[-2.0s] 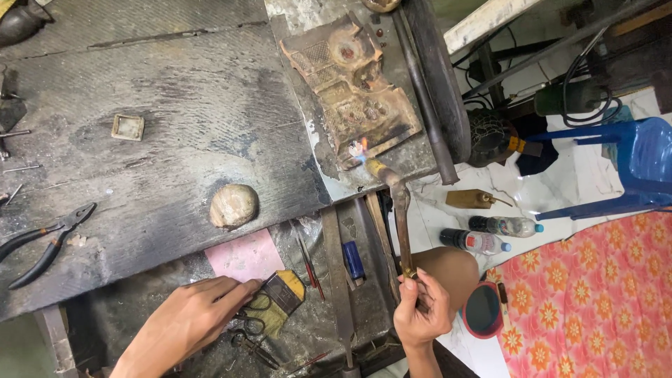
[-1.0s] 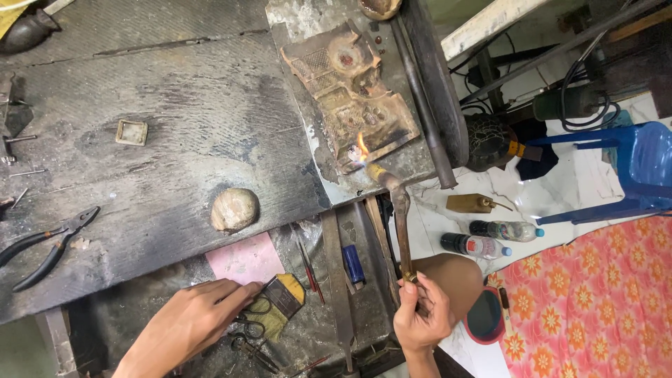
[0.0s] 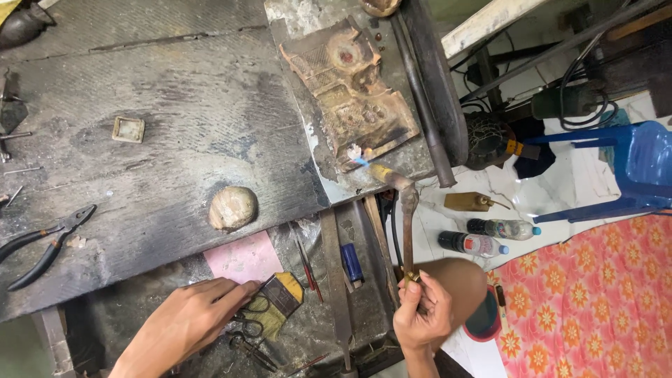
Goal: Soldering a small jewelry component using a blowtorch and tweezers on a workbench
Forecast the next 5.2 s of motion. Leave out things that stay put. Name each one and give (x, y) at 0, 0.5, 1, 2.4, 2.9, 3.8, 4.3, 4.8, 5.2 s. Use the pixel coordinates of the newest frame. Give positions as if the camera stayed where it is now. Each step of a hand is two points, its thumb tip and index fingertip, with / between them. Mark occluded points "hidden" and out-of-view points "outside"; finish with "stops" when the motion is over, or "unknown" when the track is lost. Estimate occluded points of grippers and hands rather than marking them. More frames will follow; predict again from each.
brass blowtorch: (407, 215) (418, 215) (422, 212) (403, 217) (401, 217) (439, 151) (440, 145) stops
right hand: (417, 284)/(424, 276) (423, 281)/(429, 273) (425, 279)/(430, 272) (413, 284)/(421, 277) (415, 284)/(422, 276) (491, 201)/(491, 192) (493, 192)/(495, 182) stops

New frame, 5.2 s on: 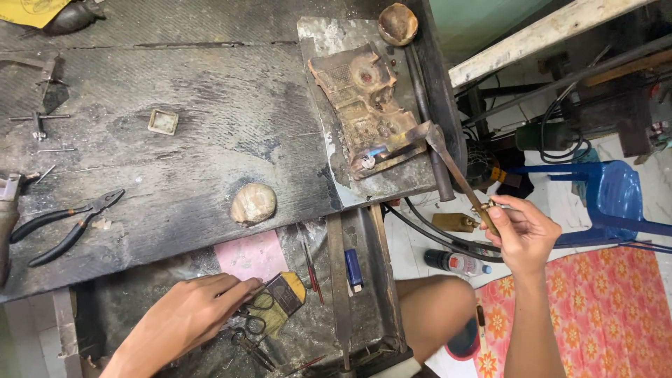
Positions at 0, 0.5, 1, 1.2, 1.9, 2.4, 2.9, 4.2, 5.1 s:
brass blowtorch: (448, 162) (448, 164) (448, 170) (445, 192) (413, 222) (406, 224) (394, 220) (406, 222) (404, 227)
left hand: (235, 303)/(256, 285) (236, 303)/(256, 284) (236, 304)/(260, 281) (242, 302)/(261, 280) (406, 325)/(406, 293) (419, 316)/(400, 273) (426, 320)/(405, 281) (416, 314)/(413, 279) (414, 321)/(412, 286)
right hand: (493, 207)/(494, 198) (491, 209)/(493, 202) (484, 228)/(487, 219) (469, 249)/(471, 241) (416, 291)/(439, 273) (411, 293)/(411, 286) (410, 290)/(408, 285) (388, 211)/(382, 209) (383, 235)/(373, 244)

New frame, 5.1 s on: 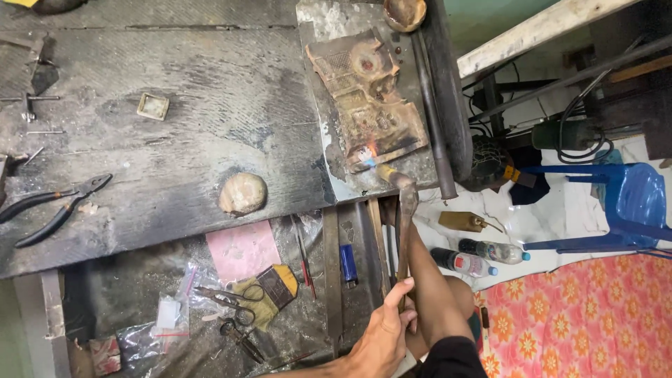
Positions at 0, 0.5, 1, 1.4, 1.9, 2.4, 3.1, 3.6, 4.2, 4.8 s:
brass blowtorch: (405, 220) (415, 223) (410, 219) (412, 218) (410, 221) (406, 221) (425, 215) (433, 205) stops
left hand: (410, 317)/(410, 281) (410, 322)/(415, 282) (410, 313)/(412, 278) (411, 312)/(413, 276) (413, 316)/(414, 281) (415, 321)/(405, 277) (391, 355)/(388, 308) (287, 316)/(295, 290) (272, 312)/(303, 300) (251, 319)/(290, 294)
right hand: (387, 229)/(377, 237) (388, 204)/(377, 203) (375, 193)/(368, 182) (382, 192)/(382, 175) (421, 234)/(427, 218) (405, 298)/(410, 281) (430, 284)/(444, 267) (435, 274)/(436, 264) (434, 273)/(435, 264) (428, 277)/(431, 267)

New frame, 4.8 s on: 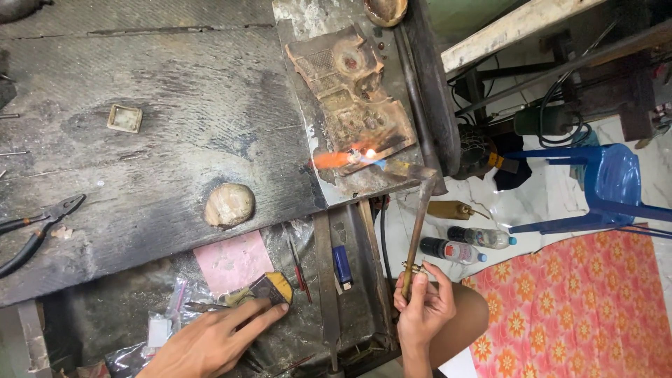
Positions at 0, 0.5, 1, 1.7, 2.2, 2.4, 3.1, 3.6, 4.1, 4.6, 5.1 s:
brass blowtorch: (423, 205) (424, 205) (425, 211) (416, 229) (404, 234) (404, 235) (403, 236) (421, 215) (442, 173) (448, 175) (446, 203)
left hand: (244, 336)/(282, 307) (246, 340)/(278, 310) (240, 330)/(276, 304) (227, 335)/(275, 306) (230, 347)/(275, 310) (234, 349)/(274, 310) (227, 343)/(272, 311) (219, 346)/(268, 308) (213, 341)/(267, 306) (220, 341)/(268, 305) (224, 343)/(269, 308)
right hand: (421, 277)/(424, 266) (424, 275)/(424, 266) (423, 280)/(425, 270) (417, 294)/(419, 286) (410, 296)/(413, 289) (410, 295)/(415, 290) (410, 296)/(413, 289) (435, 283)/(435, 274) (472, 244)/(471, 234) (474, 246)/(473, 238) (455, 273)/(456, 265)

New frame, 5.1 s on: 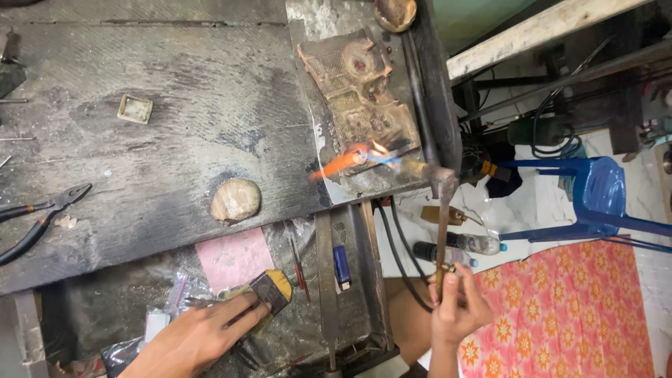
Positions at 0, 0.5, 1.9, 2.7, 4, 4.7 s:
brass blowtorch: (444, 206) (435, 221) (419, 230) (430, 211) (434, 201) (431, 189)
right hand: (451, 274)/(451, 266) (427, 289)/(427, 281) (415, 294)/(415, 288) (423, 280)/(422, 270) (427, 272)/(425, 262) (434, 261)/(434, 252)

